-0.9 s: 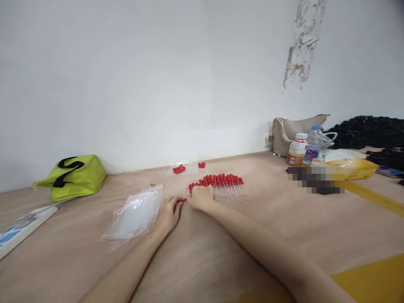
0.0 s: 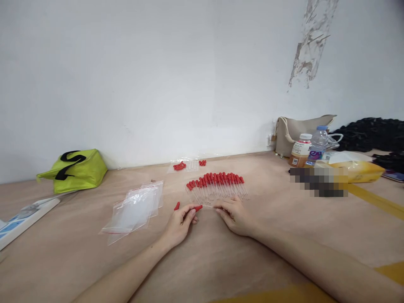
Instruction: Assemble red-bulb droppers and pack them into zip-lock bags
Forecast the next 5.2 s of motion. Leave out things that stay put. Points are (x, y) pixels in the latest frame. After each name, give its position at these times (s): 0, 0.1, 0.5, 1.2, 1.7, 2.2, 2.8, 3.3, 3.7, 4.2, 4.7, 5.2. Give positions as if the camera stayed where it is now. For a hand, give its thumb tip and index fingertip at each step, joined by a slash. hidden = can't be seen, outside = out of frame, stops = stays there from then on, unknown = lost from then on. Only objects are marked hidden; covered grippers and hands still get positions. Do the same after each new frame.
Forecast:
red rubber bulb: (198, 208) (197, 207) (196, 208) (199, 218) (198, 214) hidden hidden hidden hidden hidden hidden hidden
red rubber bulb: (177, 206) (177, 206) (177, 206) (177, 206) (177, 206) (175, 207) (175, 206) (177, 206) (199, 207) (203, 209) (204, 217) (202, 215)
red-bulb dropper: hidden hidden hidden hidden hidden hidden hidden hidden (220, 199) (212, 210) (212, 215) (208, 215)
red-bulb dropper: (211, 207) (210, 208) (206, 211) (208, 217) (206, 214) (198, 186) (190, 188) (193, 189) stops
left hand: (195, 210)/(200, 207) (195, 210)/(200, 207) (197, 210)/(201, 210) (202, 219)/(204, 222) (200, 216)/(205, 215) (181, 206)/(177, 206) (181, 205)/(177, 206) (180, 206)/(180, 201) (199, 208)/(203, 208) (204, 211)/(207, 214) (205, 217)/(207, 222) (203, 218)/(206, 219)
right hand: (220, 210)/(213, 209) (218, 211)/(212, 210) (215, 214)/(211, 215) (214, 215)/(212, 220) (211, 216)/(209, 218) (199, 186)/(202, 191) (190, 191)/(194, 193) unknown

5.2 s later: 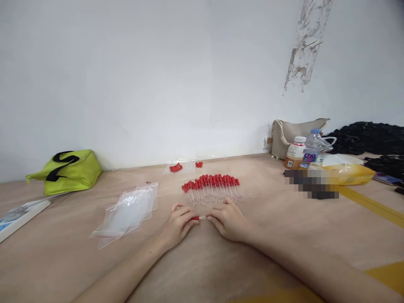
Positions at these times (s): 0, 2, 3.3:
clear zip-lock bag: (119, 221) (117, 222) (206, 232)
red-bulb dropper: (203, 218) (188, 194) (188, 194)
left hand: (198, 220)/(201, 221) (136, 207)/(138, 211) (196, 219)/(192, 209)
right hand: (211, 218)/(208, 221) (229, 207)/(230, 211) (212, 232)/(209, 213)

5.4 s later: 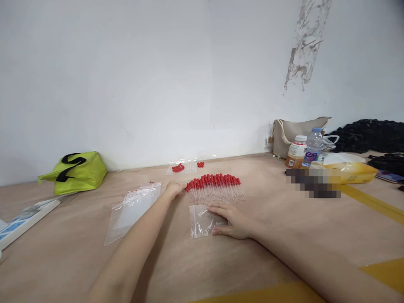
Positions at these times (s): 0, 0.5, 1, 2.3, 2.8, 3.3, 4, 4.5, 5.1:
red-bulb dropper: hidden (174, 193) (174, 213) (205, 215) stops
red-bulb dropper: (192, 191) (192, 191) (192, 191) (192, 191) (192, 191) (191, 191) (170, 196) (172, 214) (203, 220)
right hand: (214, 236)/(207, 208) (214, 235)/(207, 209) (215, 235)/(207, 209) (229, 232)/(218, 205) (224, 225)/(217, 210) stops

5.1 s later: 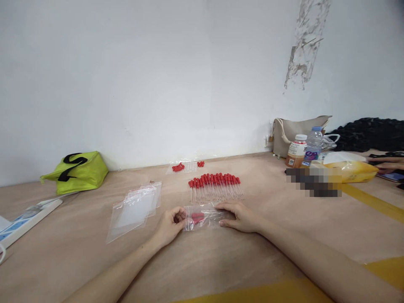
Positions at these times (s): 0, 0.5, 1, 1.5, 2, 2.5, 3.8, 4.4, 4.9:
red-bulb dropper: (196, 189) (196, 189) (194, 187) (180, 185) (167, 210) (169, 209) (195, 220) (204, 219) (204, 219)
left hand: (190, 220)/(189, 220) (193, 188)/(189, 188) (189, 184)/(188, 184) (181, 182)/(177, 175) (171, 207)/(162, 202) (173, 208)/(165, 206) (190, 218)/(186, 208) (187, 213)/(187, 204) (195, 180)/(192, 184)

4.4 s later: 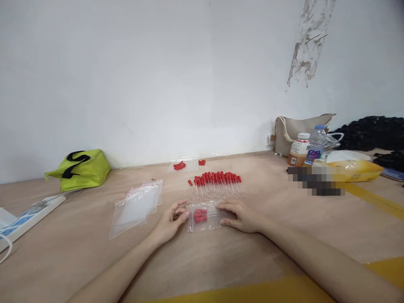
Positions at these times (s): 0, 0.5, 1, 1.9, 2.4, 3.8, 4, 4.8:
red-bulb dropper: (198, 187) (197, 184) (192, 193) (179, 219) (194, 227) (204, 225) stops
red-bulb dropper: (193, 188) (193, 188) (193, 188) (193, 188) (193, 188) hidden (166, 200) (177, 209)
left hand: (188, 210)/(188, 202) (197, 178)/(193, 182) unknown
right hand: (223, 223)/(215, 208) (223, 226)/(214, 210) (223, 226)/(215, 211) (223, 226)/(215, 210) (219, 228)/(212, 213) (223, 232)/(213, 214) stops

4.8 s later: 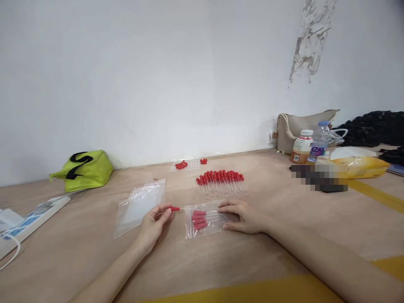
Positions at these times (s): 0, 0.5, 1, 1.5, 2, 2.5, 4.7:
clear zip-lock bag: (206, 220) (207, 218) (208, 224) (208, 225) (207, 227) (205, 225) (178, 188)
red-bulb dropper: (181, 209) (192, 208) (199, 213) (200, 215) (201, 219) (199, 214) hidden
left hand: (173, 210)/(172, 206) (187, 208)/(184, 208) (189, 213)/(190, 206) (188, 217)/(191, 215) (189, 222)/(188, 219) (189, 216)/(193, 213) (150, 208)/(137, 210)
right hand: (227, 230)/(217, 212) (227, 230)/(217, 213) (229, 234)/(217, 218) (228, 234)/(218, 214) (228, 235)/(218, 217) (226, 233)/(217, 216) (225, 221)/(221, 217)

